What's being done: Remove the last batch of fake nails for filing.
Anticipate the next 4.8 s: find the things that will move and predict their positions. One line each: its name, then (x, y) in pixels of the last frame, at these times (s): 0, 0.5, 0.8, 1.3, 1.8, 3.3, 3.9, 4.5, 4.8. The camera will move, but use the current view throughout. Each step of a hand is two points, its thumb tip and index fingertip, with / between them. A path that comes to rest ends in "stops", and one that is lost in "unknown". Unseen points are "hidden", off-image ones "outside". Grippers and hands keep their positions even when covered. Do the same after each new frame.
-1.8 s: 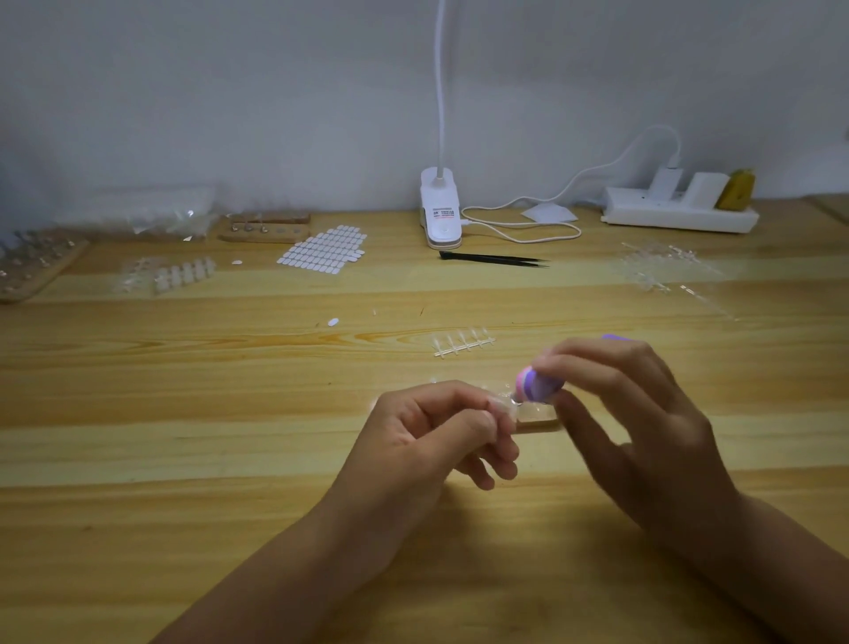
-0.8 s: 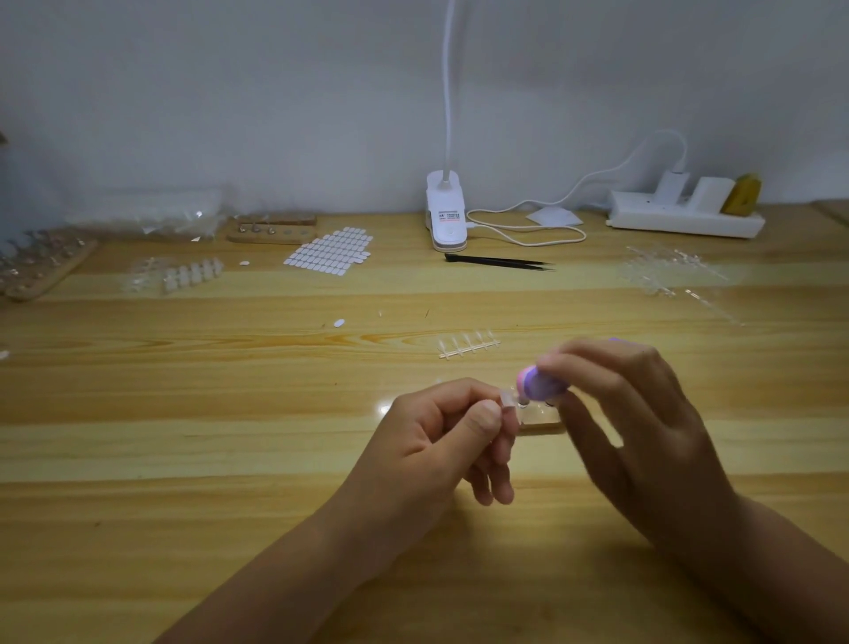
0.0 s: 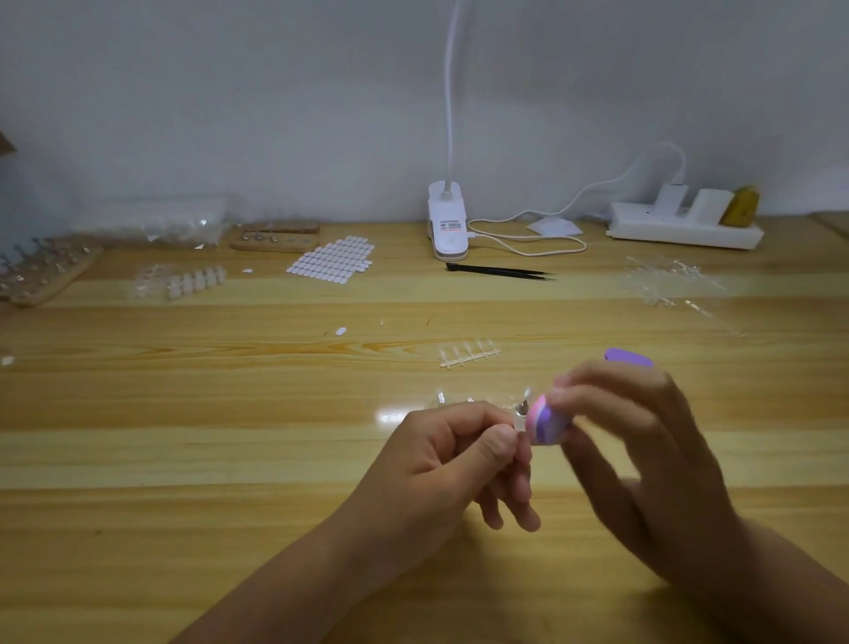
pink and purple nail buffer: (547, 420) (532, 422) (516, 435) (528, 406) (525, 420) (573, 405) (610, 408) (540, 404) (531, 414)
metal stand with fake nail: (517, 425) (508, 417) (505, 416) (501, 414) hidden (497, 405) (495, 414) stops
metal stand with fake nail: (523, 405) hidden hidden hidden hidden (524, 406) (534, 431) (523, 424) (522, 436)
left hand: (511, 426)/(529, 461) (501, 419)/(518, 455) (501, 421)/(521, 451) (497, 413)/(512, 452) (499, 413)/(514, 452) (499, 401)/(501, 399) (546, 437)/(528, 399) (537, 449)/(523, 393) (543, 446)/(526, 390)
right hand: (562, 413)/(551, 380) (553, 412)/(532, 384) (537, 425)/(517, 399) (547, 409)/(530, 373) (547, 416)/(518, 387) (526, 402)/(536, 391) (570, 416)/(541, 399) (550, 418)/(545, 371) (546, 424)/(544, 379)

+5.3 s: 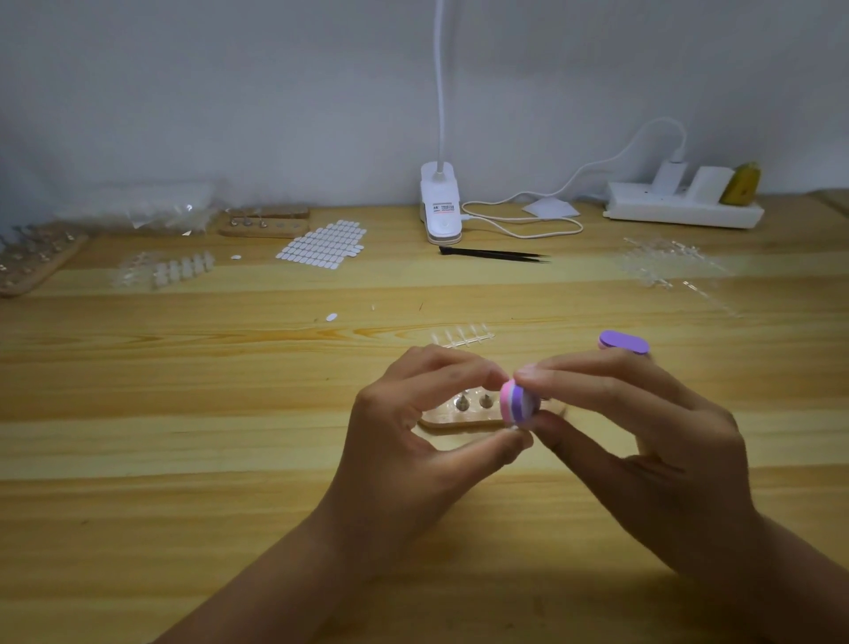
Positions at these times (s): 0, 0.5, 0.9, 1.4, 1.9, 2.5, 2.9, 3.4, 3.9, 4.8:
pink and purple nail buffer: (519, 402) (548, 371) (527, 413) (527, 384) (526, 387) (521, 396) (496, 413) (522, 387) (503, 411) (542, 401)
metal stand with fake nail: (513, 414) (514, 408) (506, 410) (496, 412) (502, 417) (502, 425) (497, 420) (492, 414) (500, 416) (518, 419)
left hand: (525, 429)/(520, 368) (534, 430)/(518, 377) (543, 436)/(529, 377) (507, 429)/(500, 392) (510, 436)/(507, 396) (508, 441)/(506, 404) (500, 434)/(503, 396) (497, 437)/(498, 394) (519, 435)/(517, 381) (533, 433)/(538, 376)
right hand: (538, 412)/(535, 366) (560, 387)/(562, 341) (543, 421)/(543, 382) (549, 391)/(536, 354) (552, 392)/(536, 351) (551, 408)/(526, 373) (540, 415)/(503, 381) (555, 391)/(527, 359) (539, 400)/(515, 375) (554, 406)/(557, 366)

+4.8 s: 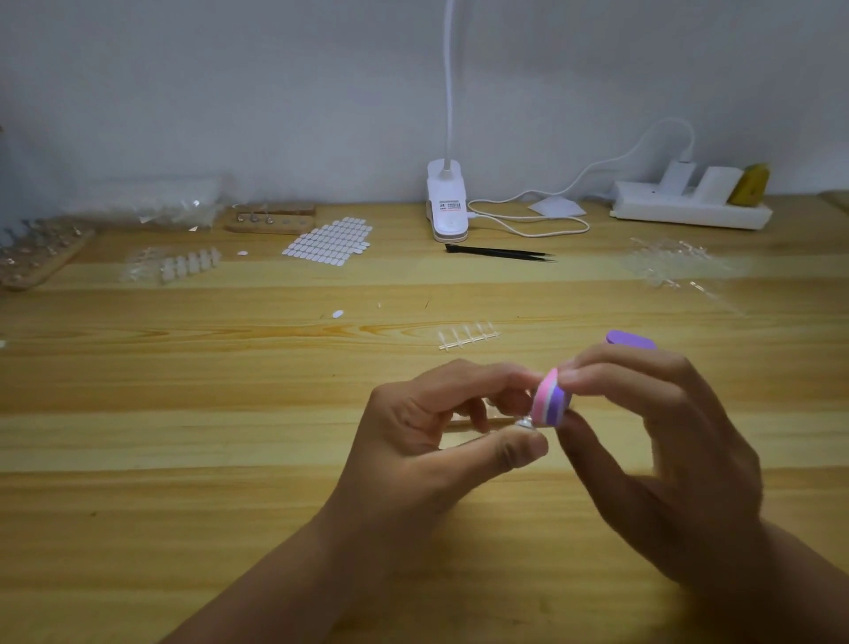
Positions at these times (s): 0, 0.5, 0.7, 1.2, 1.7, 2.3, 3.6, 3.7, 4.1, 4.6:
pink and purple nail buffer: (550, 400) (575, 356) (534, 401) (544, 387) (525, 431) (530, 421) (535, 428) (553, 392) (533, 426) (541, 394)
metal stand with fake nail: (527, 417) (506, 383) (509, 389) (509, 389) hidden hidden (514, 420) (515, 416) stops
left hand: (542, 431)/(547, 375) (485, 386)/(518, 385) (511, 394)/(532, 399) (505, 398)/(524, 412) (521, 407)/(544, 427) (510, 422)/(530, 453) (524, 422)/(522, 468) (513, 416)/(509, 463) (512, 410)/(510, 466) (507, 409)/(503, 459)
right hand: (563, 404)/(566, 364) (582, 371)/(592, 335) (551, 404)/(550, 367) (566, 389)/(557, 364) (546, 422)/(547, 388) (554, 412)/(546, 388) (557, 421)/(541, 388) (571, 397)/(561, 362) (558, 419)/(546, 383) (569, 394)/(554, 360)

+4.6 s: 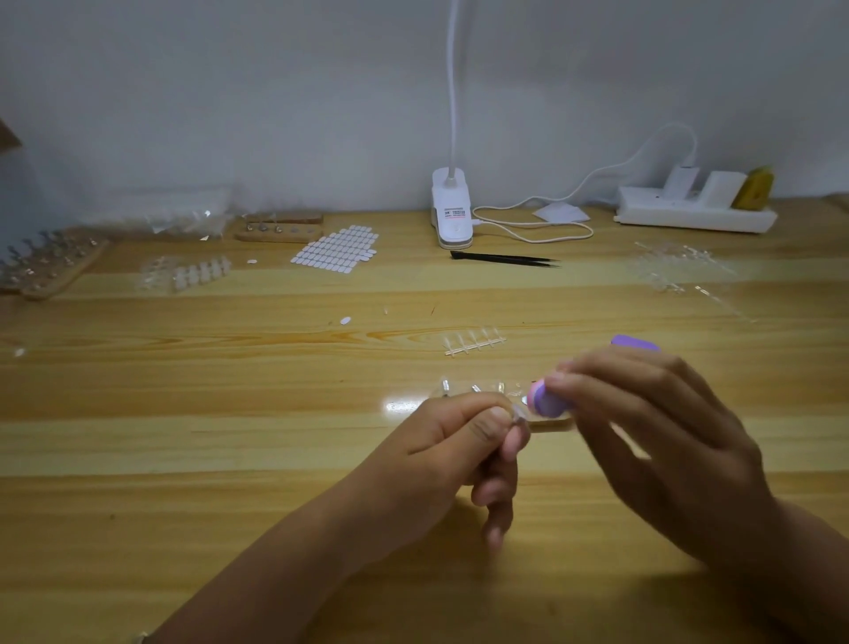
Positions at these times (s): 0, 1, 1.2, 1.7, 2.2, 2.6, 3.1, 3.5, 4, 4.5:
pink and purple nail buffer: (547, 398) (542, 395) (523, 423) (551, 388) (526, 416) (543, 386) (512, 428) (548, 395) (532, 432) (603, 330)
metal stand with fake nail: (516, 416) (513, 413) (515, 411) (521, 407) (521, 416) (521, 422) (516, 411) (511, 401) (513, 403) (536, 372)
left hand: (512, 414)/(509, 462) (506, 408)/(507, 462) (510, 410)/(517, 464) (511, 417)/(529, 438) (522, 426)/(530, 419) (515, 429)/(529, 418) (513, 420)/(526, 400) (511, 412)/(519, 404) (507, 409)/(529, 419) (538, 372)/(544, 370)
right hand: (574, 398)/(559, 365) (573, 397)/(557, 360) (566, 415)/(539, 380) (585, 390)/(565, 360) (567, 406)/(538, 373) (580, 385)/(552, 351) (551, 416)/(520, 384) (580, 392)/(551, 367) (559, 424)/(545, 400) (604, 342)/(599, 312)

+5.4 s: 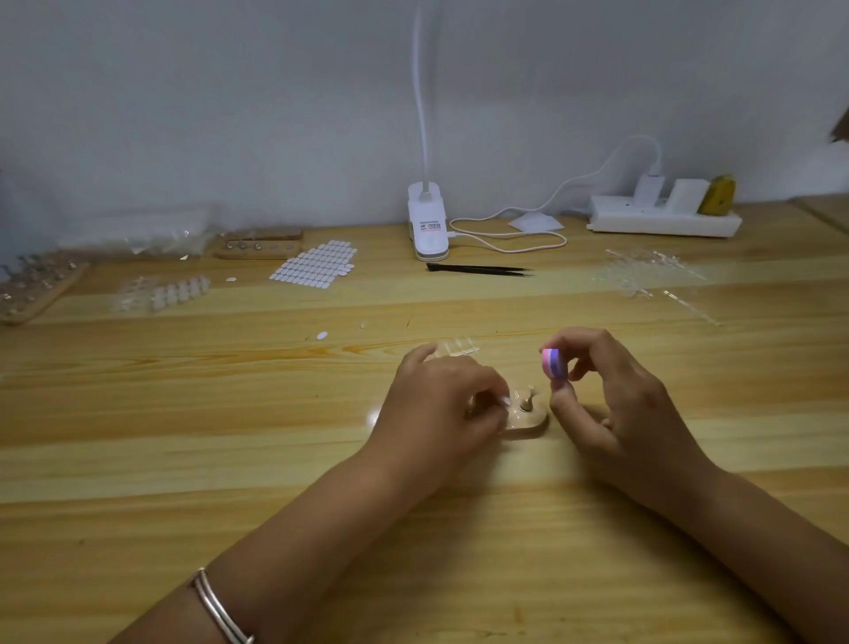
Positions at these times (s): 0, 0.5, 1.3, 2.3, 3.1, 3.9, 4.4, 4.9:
pink and purple nail buffer: (553, 364) (572, 374) (607, 390) (497, 422) (496, 427) (519, 399) (509, 410) (504, 411)
metal stand with fake nail: (528, 400) (528, 400) (539, 402) (475, 454) (486, 451) (473, 417) (479, 423) (473, 427)
left hand: (504, 400)/(509, 395) (509, 394)/(500, 387) (528, 410)/(528, 359) (488, 474)/(467, 444) (505, 471)/(494, 415) (466, 427)/(495, 409) (484, 437)/(499, 412) (480, 436)/(498, 416)
right hand: (557, 386)/(545, 356) (573, 384)/(552, 373) (540, 396)/(539, 399) (522, 418)/(495, 392) (521, 428)/(500, 394) (528, 413)/(522, 373) (523, 412)/(510, 386) (529, 406)/(502, 380)

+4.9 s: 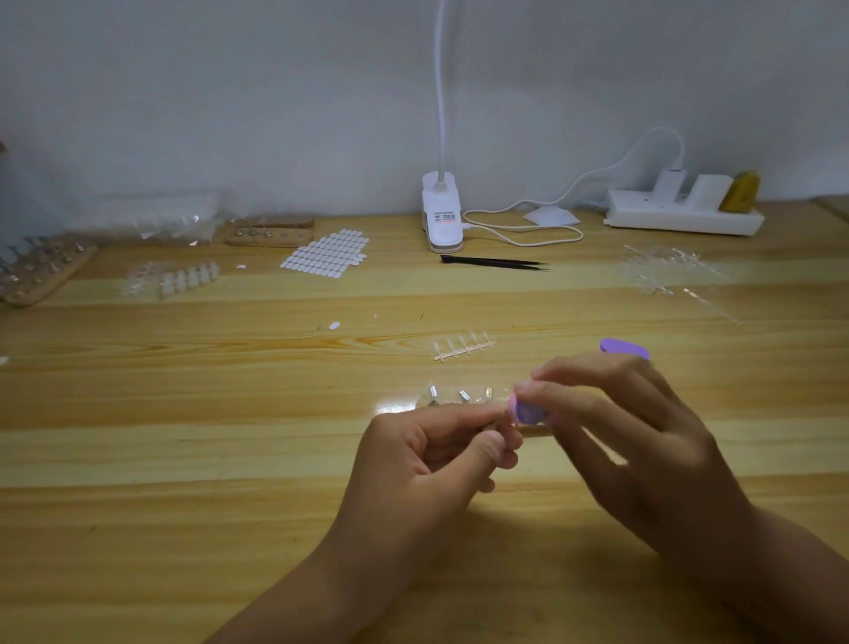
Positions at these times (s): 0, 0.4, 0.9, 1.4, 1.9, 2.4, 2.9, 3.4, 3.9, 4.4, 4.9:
pink and purple nail buffer: (528, 408) (535, 392) (503, 437) (548, 388) (511, 438) (530, 428) (534, 402) (517, 439) (537, 397) (530, 411) (522, 436)
left hand: (503, 432)/(523, 412) (490, 432)/(516, 416) (509, 426)/(532, 418) (492, 425)/(523, 432) (494, 424)/(518, 461) (499, 425)/(517, 463) (493, 422)/(522, 451) (513, 430)/(530, 424) (492, 421)/(515, 430) (483, 424)/(509, 460) (495, 424)/(513, 468)
right hand: (554, 403)/(527, 376) (559, 394)/(536, 361) (536, 426)/(502, 395) (561, 394)/(544, 354) (540, 429)/(520, 396) (547, 420)/(531, 391) (557, 404)/(537, 373) (547, 430)/(518, 400) (561, 396)/(548, 370) (554, 411)/(548, 383) (548, 433)/(534, 400)

